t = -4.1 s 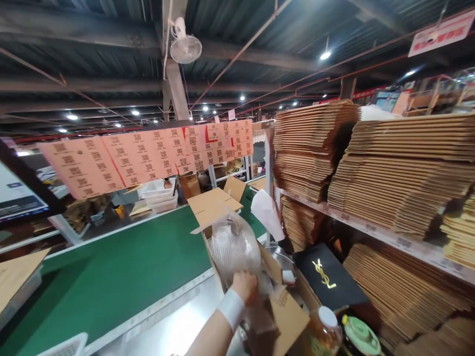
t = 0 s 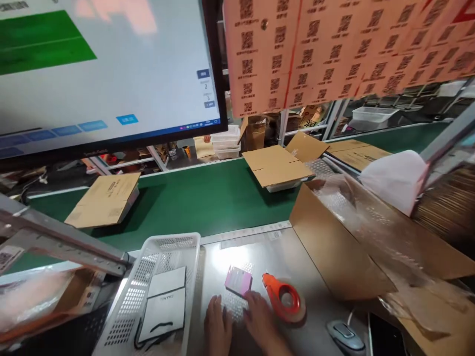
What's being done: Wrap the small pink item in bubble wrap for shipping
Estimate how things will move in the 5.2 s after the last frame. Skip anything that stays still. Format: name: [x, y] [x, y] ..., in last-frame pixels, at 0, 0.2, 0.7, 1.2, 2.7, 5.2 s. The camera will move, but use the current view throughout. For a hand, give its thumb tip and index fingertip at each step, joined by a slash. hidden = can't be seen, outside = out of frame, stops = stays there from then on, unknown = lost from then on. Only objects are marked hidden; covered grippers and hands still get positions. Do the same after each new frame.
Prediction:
small pink box: [238, 281] [234, 279] [238, 281] [238, 281] [238, 294] [219, 323]
clear bubble wrap sheet: [237, 295] [231, 298] [232, 297] [235, 289] [237, 291] [222, 331]
left hand: [222, 321]/[223, 303] [230, 354]/[240, 330] [231, 345]/[241, 323] [243, 304]/[246, 285] [238, 311]/[226, 287] unknown
right hand: [247, 307]/[240, 290] [243, 296]/[237, 266] [243, 265]/[243, 258] [246, 264]/[245, 262] [247, 266]/[245, 267] [229, 344]/[222, 325]

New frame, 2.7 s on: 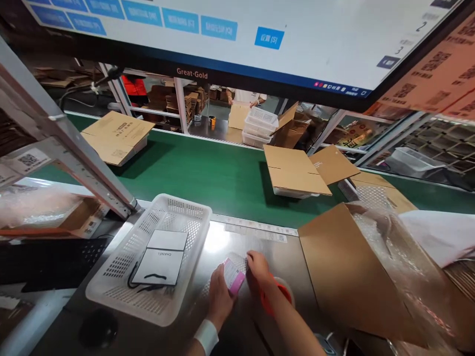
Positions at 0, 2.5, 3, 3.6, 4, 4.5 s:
small pink box: [233, 277] [210, 296] [215, 291] [233, 264] [230, 269] [219, 289]
clear bubble wrap sheet: [232, 274] [211, 302] [214, 296] [220, 284] [218, 292] [205, 313]
right hand: [248, 256]/[245, 256] [216, 316]/[212, 298] [217, 306]/[220, 292] [238, 275]/[236, 266] [233, 287]/[227, 274] [223, 308]/[222, 290]

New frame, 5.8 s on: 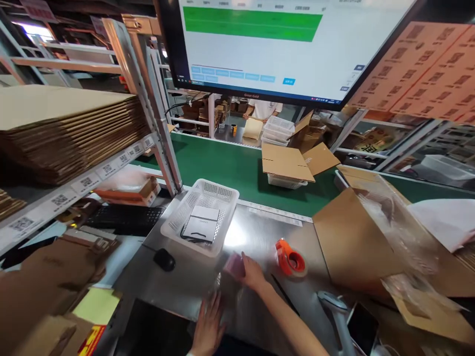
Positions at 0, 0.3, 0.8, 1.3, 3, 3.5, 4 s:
small pink box: [235, 266] [245, 249] [235, 276] [230, 277] hidden [242, 292] [251, 295]
clear bubble wrap sheet: [229, 281] [235, 278] [230, 288] [229, 288] hidden [242, 292] [252, 291]
orange tape dispenser: [289, 259] [289, 259] [289, 259] [289, 259] [290, 261] [296, 264] [280, 308]
left hand: [219, 323]/[225, 301] [218, 333]/[227, 307] [217, 330]/[226, 307] [222, 331]/[227, 311] unknown
right hand: [238, 280]/[240, 253] [243, 259]/[248, 244] [233, 303]/[226, 287] [231, 289]/[235, 268] [289, 272]/[291, 266] [306, 274]/[297, 274] [294, 318]/[299, 308]

